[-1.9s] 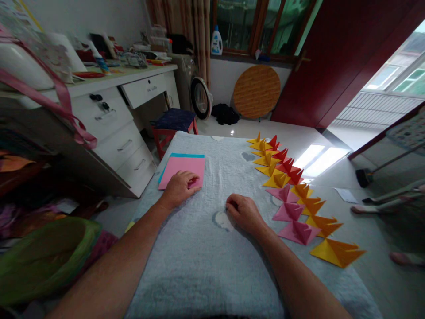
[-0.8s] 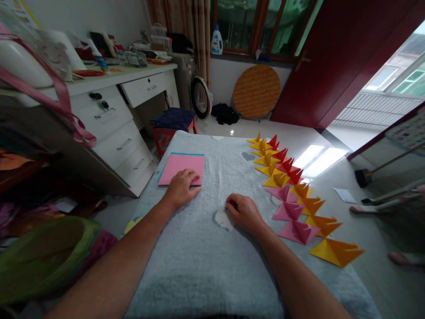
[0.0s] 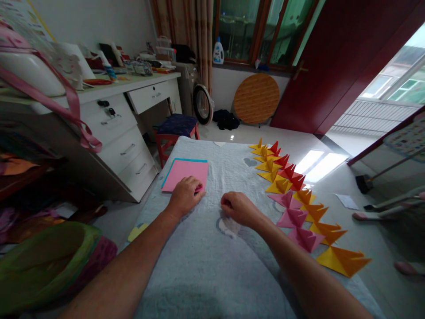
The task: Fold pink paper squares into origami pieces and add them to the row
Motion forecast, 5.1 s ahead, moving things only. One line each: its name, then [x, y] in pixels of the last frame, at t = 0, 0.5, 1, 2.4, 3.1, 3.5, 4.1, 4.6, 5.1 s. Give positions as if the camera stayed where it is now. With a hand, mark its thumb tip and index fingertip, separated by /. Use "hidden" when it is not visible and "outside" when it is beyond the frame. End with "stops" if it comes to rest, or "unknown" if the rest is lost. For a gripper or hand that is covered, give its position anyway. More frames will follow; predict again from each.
pink paper square: [187, 175] [186, 175] [187, 175] [198, 175] [236, 212] [230, 216] stops
left hand: [204, 191]/[202, 190] [208, 194]/[206, 190] [207, 193]/[205, 191] [203, 184]/[205, 181] [233, 218]/[230, 222] [225, 230]/[222, 233] [221, 225]/[226, 212] [214, 225]/[226, 217] [213, 221]/[222, 216]
right hand: [225, 206]/[222, 208] [213, 171]/[212, 163] [210, 168]/[208, 164] [209, 181]/[205, 182] [248, 220]/[243, 223] [243, 228]/[234, 225] [245, 225]/[248, 235] [246, 219]/[244, 214] [245, 220]/[241, 222]

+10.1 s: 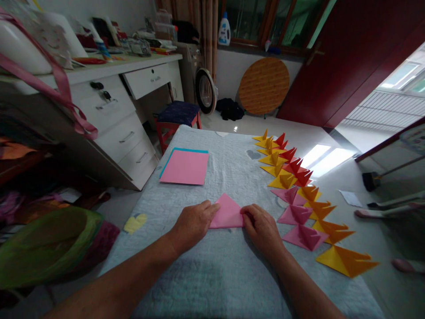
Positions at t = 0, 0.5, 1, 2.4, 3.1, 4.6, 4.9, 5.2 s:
left hand: [212, 214]/[219, 209] [213, 218]/[220, 214] [212, 215]/[218, 211] [215, 215]/[221, 212] [220, 223]/[226, 217] [178, 242]/[191, 236] [189, 239]/[192, 222] [203, 233]/[204, 221]
right hand: [246, 215]/[240, 216] [246, 217]/[240, 217] [246, 216]/[240, 217] [245, 215]/[240, 216] [232, 240]/[221, 222] [253, 250]/[258, 228] [255, 232]/[257, 220] [243, 220]/[242, 203]

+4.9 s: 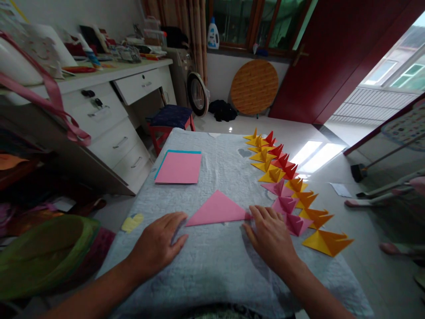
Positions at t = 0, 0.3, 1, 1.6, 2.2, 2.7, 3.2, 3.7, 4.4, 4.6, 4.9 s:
pink paper square: [218, 210] [218, 213] [219, 201] [214, 201] [218, 210] stops
left hand: [184, 233]/[188, 218] [198, 227]/[198, 216] [194, 213]/[201, 209] [217, 230]/[223, 229] [210, 224]/[215, 222] [206, 213]/[205, 220] [201, 216]/[212, 206] [199, 215]/[211, 206] [200, 212]/[210, 205] stops
right hand: [247, 223]/[248, 212] [235, 213]/[234, 197] [246, 205]/[238, 208] [228, 217]/[220, 212] [230, 228]/[217, 213] [233, 214]/[229, 219] [232, 210]/[227, 210] stops

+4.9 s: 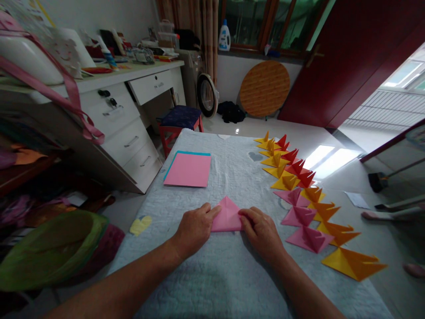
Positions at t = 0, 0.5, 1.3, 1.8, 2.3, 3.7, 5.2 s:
left hand: [209, 217]/[219, 210] [210, 217]/[219, 210] [232, 230]/[231, 213] [233, 231]/[231, 208] [233, 230]/[230, 207] [222, 220]/[228, 210] [184, 250]/[188, 237]
right hand: [243, 217]/[237, 216] [243, 217]/[237, 217] [243, 218]/[237, 217] [244, 218]/[237, 217] [243, 217]/[238, 215] [231, 229]/[227, 224] [216, 257]/[211, 227]

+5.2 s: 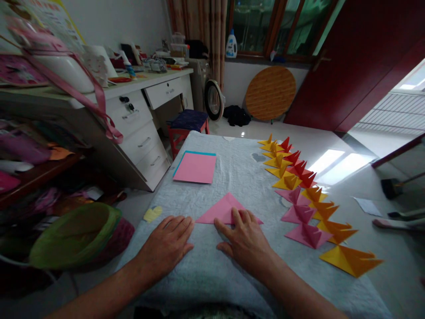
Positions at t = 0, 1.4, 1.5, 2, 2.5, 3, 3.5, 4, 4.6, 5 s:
left hand: [190, 238]/[194, 227] [199, 237]/[203, 228] [197, 237]/[202, 227] [204, 231]/[205, 207] [220, 223]/[220, 207] [213, 213]/[217, 217] [214, 229]/[228, 216] [216, 223]/[225, 221] [219, 212]/[218, 194] [214, 209]/[220, 205]
right hand: [219, 246]/[215, 219] [259, 250]/[258, 226] [259, 249]/[259, 227] [255, 233]/[251, 213] [246, 215]/[241, 212] [247, 211]/[241, 212] [250, 218]/[235, 212] [245, 227]/[236, 220] [248, 215]/[248, 217] [249, 213]/[251, 200]

